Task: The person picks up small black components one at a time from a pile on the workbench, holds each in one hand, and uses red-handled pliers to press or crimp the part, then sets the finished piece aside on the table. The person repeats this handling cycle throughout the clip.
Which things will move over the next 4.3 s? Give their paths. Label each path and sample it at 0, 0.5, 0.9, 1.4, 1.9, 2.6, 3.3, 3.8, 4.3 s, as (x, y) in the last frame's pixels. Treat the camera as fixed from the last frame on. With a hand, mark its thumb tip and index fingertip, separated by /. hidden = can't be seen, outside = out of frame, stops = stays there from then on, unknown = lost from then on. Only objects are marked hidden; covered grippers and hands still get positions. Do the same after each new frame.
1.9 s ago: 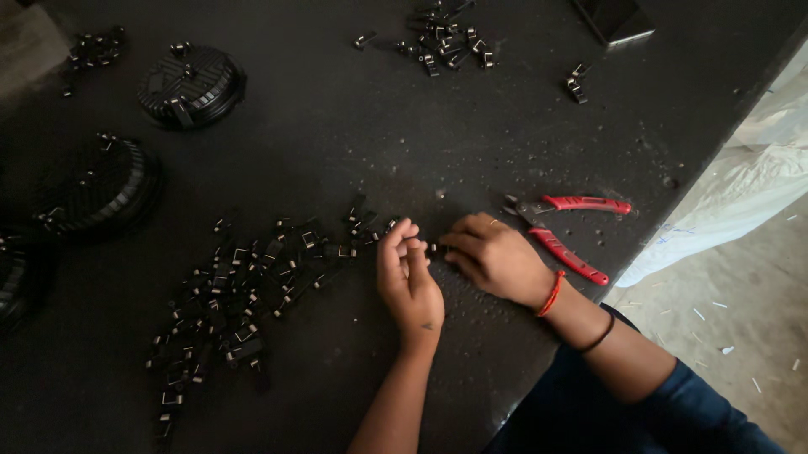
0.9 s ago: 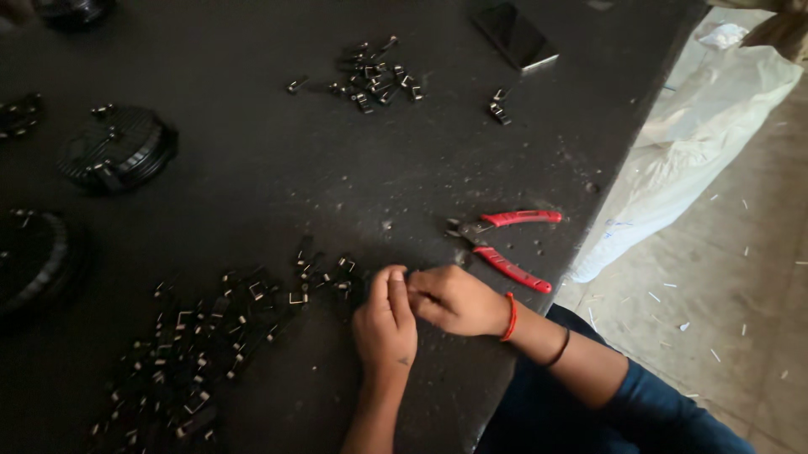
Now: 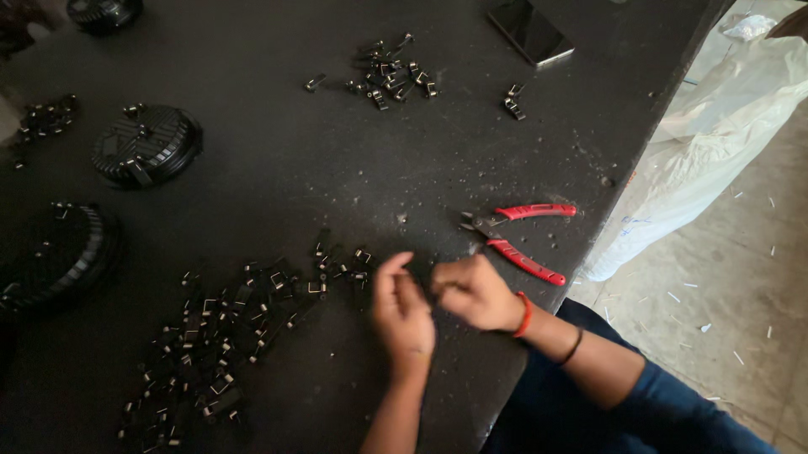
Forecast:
red-handled pliers: (509, 232) (509, 232) (501, 238) (484, 280) (487, 281) (485, 283) (486, 283) (505, 229) (507, 229)
small black component with metal clip: (429, 288) (438, 265) (439, 263) (449, 269) (452, 273) (451, 270) (451, 271) (446, 265) (427, 271)
left hand: (393, 271)/(394, 250) (443, 275)/(441, 258) (441, 269)/(437, 256) (449, 272)/(448, 262) (454, 277)/(454, 270) (448, 275)/(451, 265) (451, 278)/(453, 270) (440, 269)/(446, 258) (421, 267)/(433, 263)
right hand: (443, 293)/(445, 297) (449, 275)/(436, 279) (504, 272)/(495, 203) (500, 296)/(469, 249) (499, 297)/(471, 252) (486, 302)/(469, 254) (497, 297)/(470, 261) (484, 250)/(488, 209) (433, 275)/(431, 262)

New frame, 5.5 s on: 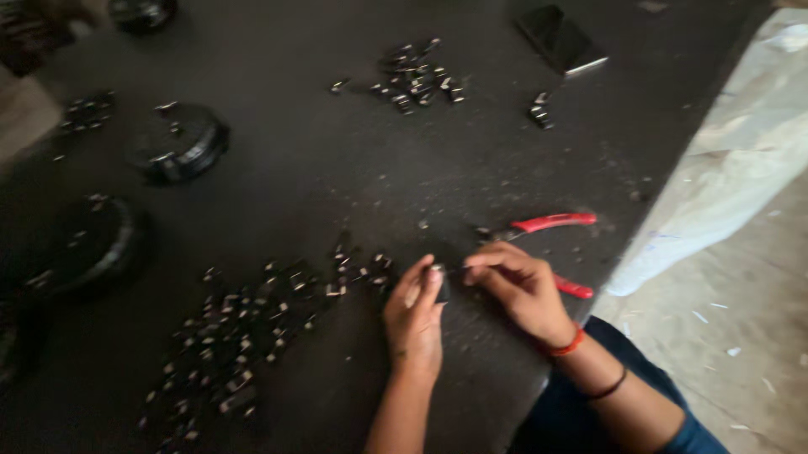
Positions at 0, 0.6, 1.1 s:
small black component with metal clip: (444, 275) (456, 274) (466, 276)
left hand: (432, 275)/(429, 261) (447, 284)/(443, 267) (460, 283)/(452, 272)

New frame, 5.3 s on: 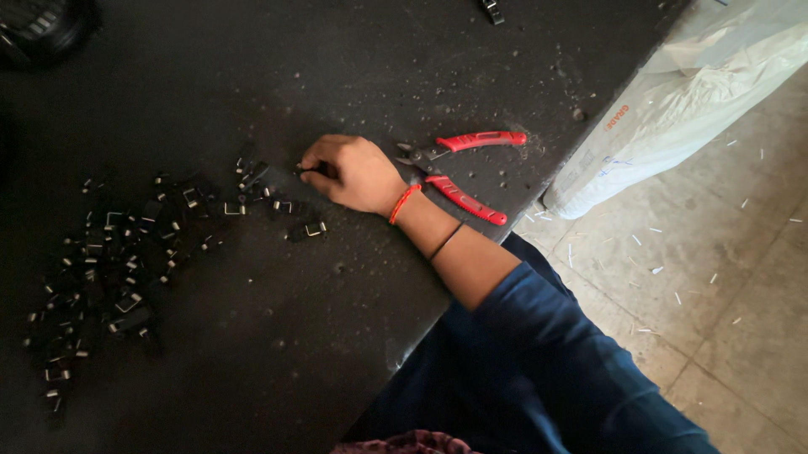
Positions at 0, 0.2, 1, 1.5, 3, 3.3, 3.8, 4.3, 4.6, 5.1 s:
red-handled pliers: (452, 166) (452, 166) (452, 166) (452, 166) (456, 166) (464, 165) (426, 222) (446, 218) (430, 226) (438, 230)
small black component with metal clip: (311, 170) (311, 174) (352, 183) (368, 182) (384, 187) (389, 187) (399, 195) (401, 197) (403, 198) (404, 206)
right hand: (307, 180)/(308, 167) (311, 185)/(308, 170) (381, 193)/(373, 178) (373, 199)/(369, 188) (456, 196)/(457, 123) (473, 184)/(475, 142) (445, 235)/(422, 186) (446, 236)/(441, 187) (434, 244)/(425, 188) (447, 243)/(427, 196)

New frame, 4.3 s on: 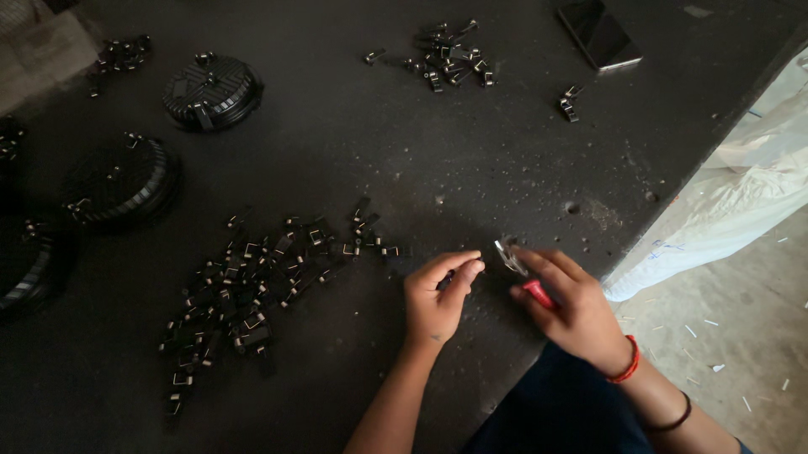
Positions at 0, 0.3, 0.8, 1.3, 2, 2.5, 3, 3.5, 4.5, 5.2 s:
red-handled pliers: (528, 279) (515, 285) (518, 290) (531, 257) (549, 240) stops
small black component with metal clip: (480, 259) (483, 259) (485, 265) (476, 253) (432, 270) (444, 281) (464, 254) (467, 263) (459, 122) hidden
small black component with metal clip: hidden hidden hidden hidden hidden hidden hidden hidden (376, 235) (414, 245)
left hand: (478, 264)/(477, 251) (481, 268)/(481, 257) (485, 271)/(486, 262) (471, 262)/(477, 250) (424, 238)/(417, 217) (441, 250)/(437, 242) (456, 258)/(453, 240) (462, 269)/(458, 251) (373, 229)/(373, 217) (406, 243)/(408, 226)
right hand: (519, 297)/(518, 252) (509, 304)/(505, 252) (519, 305)/(505, 259) (522, 272)/(533, 227) (483, 240)/(482, 232) (456, 289)/(450, 280) (482, 260)/(476, 249) (484, 268)/(478, 258) (480, 152)/(472, 144) (437, 248)/(430, 234)

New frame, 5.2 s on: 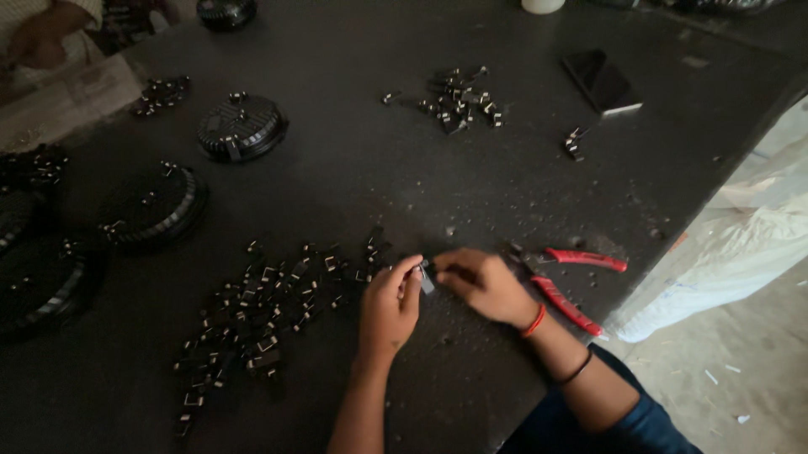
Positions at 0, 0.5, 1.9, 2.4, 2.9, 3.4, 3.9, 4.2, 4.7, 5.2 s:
red-handled pliers: (557, 274) (557, 274) (557, 274) (535, 295) (506, 316) (506, 320) (508, 322) (527, 300) (558, 252) (558, 252)
small black component with metal clip: (424, 275) (431, 277) (476, 298) (474, 289) (471, 291) (468, 296) (471, 300) (472, 295) (466, 289) (438, 314)
left hand: (417, 273)/(419, 257) (423, 274)/(430, 275) (472, 293)/(475, 286) (472, 296)/(472, 286) (468, 295)/(471, 291) (468, 302)/(470, 298) (469, 304)/(472, 303) (468, 299)/(471, 293) (461, 291)/(467, 292) (435, 277)/(437, 261)
right hand: (446, 279)/(440, 265) (440, 288)/(434, 299) (486, 331)/(474, 312) (546, 317)/(541, 272) (511, 338)/(500, 283) (507, 341)/(496, 289) (512, 336)/(496, 293) (525, 312)/(525, 271) (476, 299)/(469, 283) (452, 325)/(454, 311)

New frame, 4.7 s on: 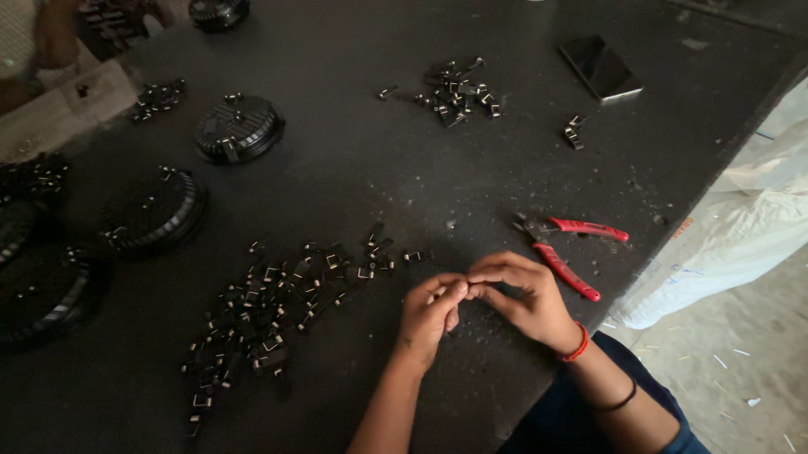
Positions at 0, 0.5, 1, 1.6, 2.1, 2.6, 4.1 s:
small black component with metal clip: (468, 282) (442, 308) (456, 300) (453, 301) (446, 296) (453, 277) (471, 290)
left hand: (464, 285)/(470, 286) (437, 272)/(439, 256) (441, 279)/(435, 272) (427, 270)/(436, 263) (452, 282)/(438, 252) (456, 282)/(445, 255) (462, 297)/(460, 276)
right hand: (478, 293)/(471, 277) (455, 319)/(457, 305) (471, 302)/(465, 291) (470, 309)/(461, 298) (471, 312)/(461, 299) (477, 297)/(473, 287) (491, 292)/(499, 287)

